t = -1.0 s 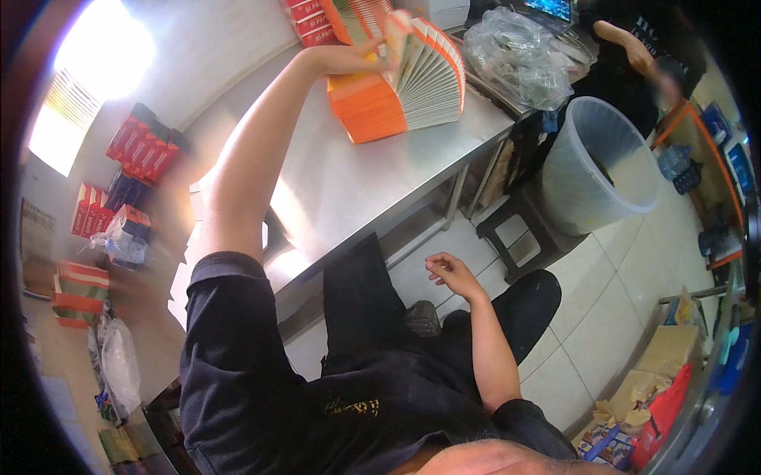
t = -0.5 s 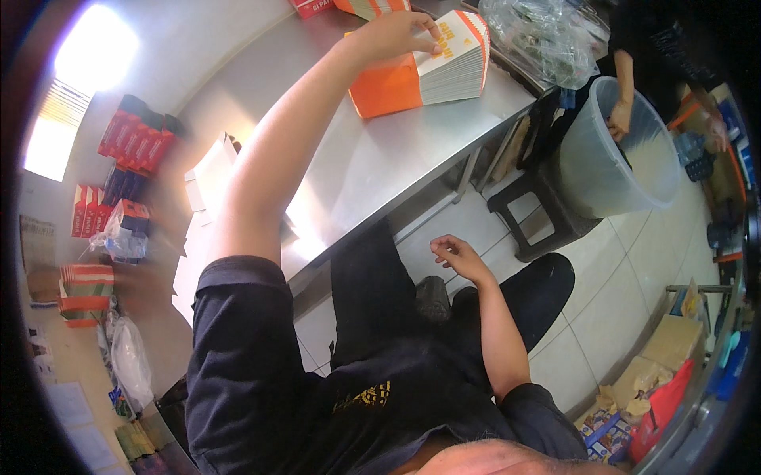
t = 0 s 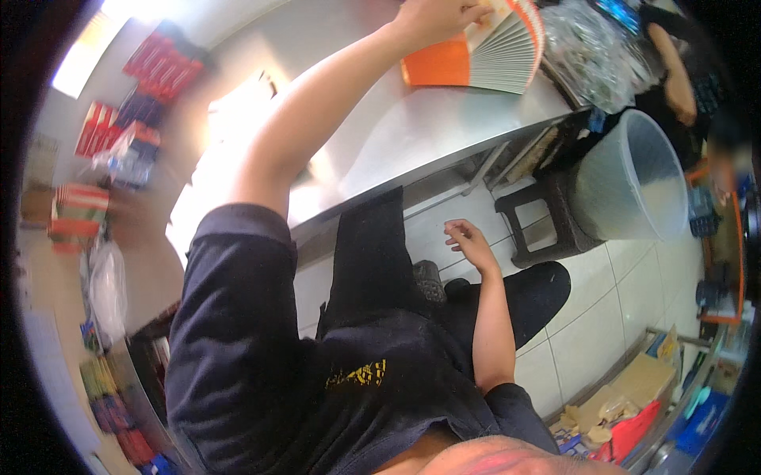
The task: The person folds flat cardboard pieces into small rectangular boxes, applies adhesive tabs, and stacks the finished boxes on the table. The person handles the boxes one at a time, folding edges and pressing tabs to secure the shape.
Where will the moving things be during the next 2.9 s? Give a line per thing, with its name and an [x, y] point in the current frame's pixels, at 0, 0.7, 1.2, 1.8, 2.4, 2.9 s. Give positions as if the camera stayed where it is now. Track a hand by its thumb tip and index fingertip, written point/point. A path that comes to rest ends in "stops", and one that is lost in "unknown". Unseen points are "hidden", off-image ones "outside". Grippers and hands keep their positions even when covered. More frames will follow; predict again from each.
orange, yellow and green box blank with white inside: [238, 121] [257, 140] [228, 69] [496, 236] [445, 216] [454, 212]
left hand: [482, 16]/[468, 15] [265, 178]/[266, 152] [200, 97]/[200, 97] [471, 196]/[464, 197] [448, 190]/[445, 191] [464, 214]/[458, 197]
right hand: [449, 227]/[447, 227] [444, 231]/[443, 229] [456, 231]/[456, 226] [562, 244]/[544, 222] [449, 235]/[459, 208] [461, 229]/[458, 204]

